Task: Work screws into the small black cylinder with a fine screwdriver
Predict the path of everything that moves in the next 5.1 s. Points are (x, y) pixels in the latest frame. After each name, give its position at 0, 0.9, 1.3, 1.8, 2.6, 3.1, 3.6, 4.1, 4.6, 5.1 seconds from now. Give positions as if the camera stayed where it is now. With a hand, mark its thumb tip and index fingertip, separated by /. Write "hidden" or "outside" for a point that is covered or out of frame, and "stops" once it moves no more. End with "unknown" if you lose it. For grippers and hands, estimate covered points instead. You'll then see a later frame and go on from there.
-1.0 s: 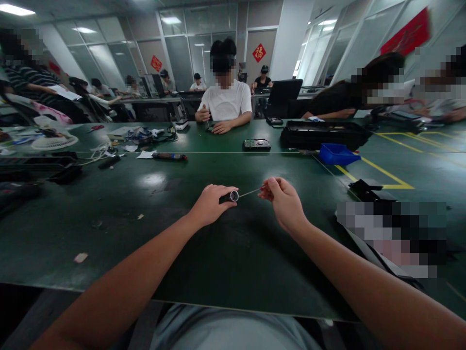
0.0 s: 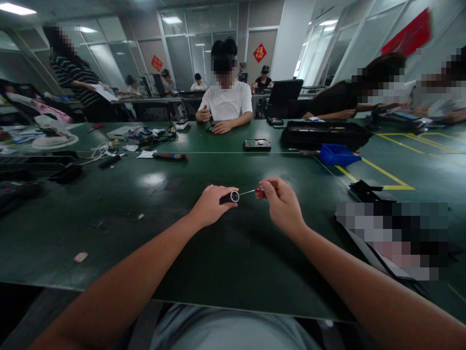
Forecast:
right hand: (264, 182)/(260, 185) (258, 187)/(253, 194) (261, 186)/(253, 193) (267, 179)/(261, 185) (266, 180)/(261, 183) (264, 182)/(260, 184) (255, 187)/(264, 199) (257, 193)/(253, 193) (261, 190)/(253, 186) (271, 177)/(264, 185)

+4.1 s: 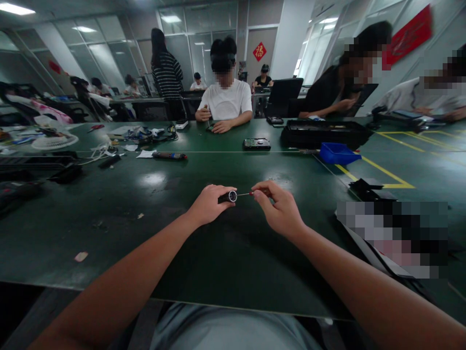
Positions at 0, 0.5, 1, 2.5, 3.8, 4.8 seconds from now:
small round metal insert: (232, 196) (232, 196) (234, 193) (233, 196) (239, 206) hidden
left hand: (234, 204)/(238, 191) (234, 204)/(238, 190) (234, 200)/(238, 187) (234, 203)/(238, 190) (233, 200)/(234, 189) (237, 209)/(235, 206)
right hand: (256, 192)/(252, 192) (259, 189)/(252, 185) (269, 176)/(263, 184) (259, 183)/(255, 187) stops

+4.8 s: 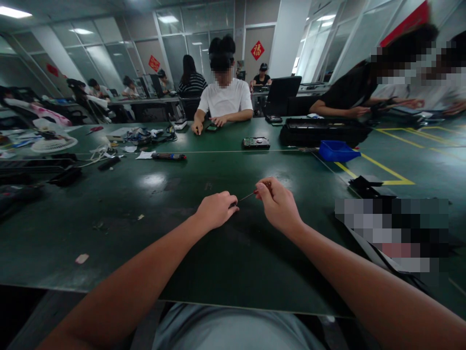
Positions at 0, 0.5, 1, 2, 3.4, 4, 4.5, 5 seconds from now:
small black cylinder with silver rim: (232, 204) (229, 205) (208, 190) (97, 186) hidden hidden hidden hidden
small black cylinder with silver rim: hidden hidden hidden hidden hidden hidden (98, 183) (210, 187)
left hand: (238, 208)/(236, 206) (234, 208)/(234, 206) (216, 178)/(217, 181) (94, 178)/(98, 175) unknown

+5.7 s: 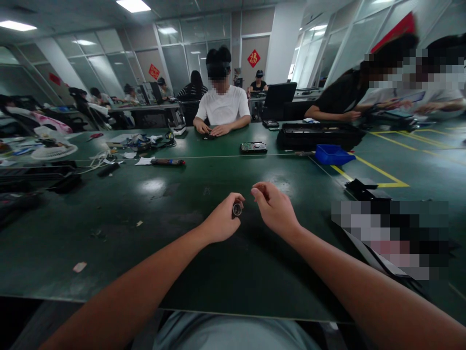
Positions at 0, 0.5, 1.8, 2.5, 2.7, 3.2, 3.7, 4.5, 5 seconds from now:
fine screwdriver with red handle: (254, 199) (258, 190) (251, 198) (251, 197) (252, 198) (252, 194) (253, 193) (256, 191) (252, 194)
small black cylinder with silver rim: (237, 209) (232, 200) stops
small round metal insert: (237, 209) (235, 199) stops
left hand: (237, 216)/(244, 203) (236, 206)/(239, 192) stops
right hand: (254, 189)/(252, 190) (269, 182)/(263, 181) (255, 192)/(251, 196) (258, 191)/(250, 193) (257, 191)/(252, 191) (256, 191)/(255, 187) (261, 187)/(257, 185) (264, 181)/(260, 184) (254, 187)/(259, 196)

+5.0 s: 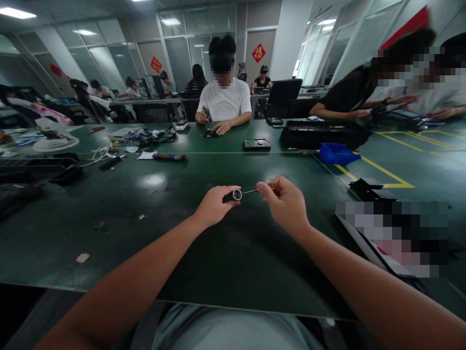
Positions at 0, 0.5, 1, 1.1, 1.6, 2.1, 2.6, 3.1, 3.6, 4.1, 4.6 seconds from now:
left hand: (239, 202)/(241, 188) (239, 203)/(241, 189) (238, 200)/(240, 186) (238, 199)/(240, 185) (237, 200)/(240, 187) (236, 199)/(241, 186) (236, 202)/(241, 190) (236, 203)/(240, 191) (235, 196)/(236, 184) (240, 197)/(240, 193) (242, 206)/(241, 203)
right hand: (260, 183)/(264, 192) (264, 185)/(256, 186) (267, 180)/(260, 182) (270, 177)/(262, 182) (272, 176)/(265, 181) (265, 181)/(260, 184) stops

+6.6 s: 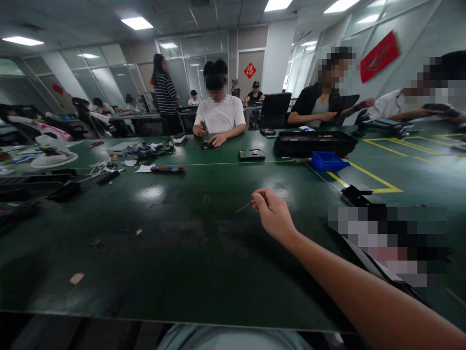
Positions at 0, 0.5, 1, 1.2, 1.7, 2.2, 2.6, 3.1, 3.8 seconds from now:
small black cylinder with silver rim: hidden hidden hidden (145, 191) (231, 209) (233, 210) (231, 208) stops

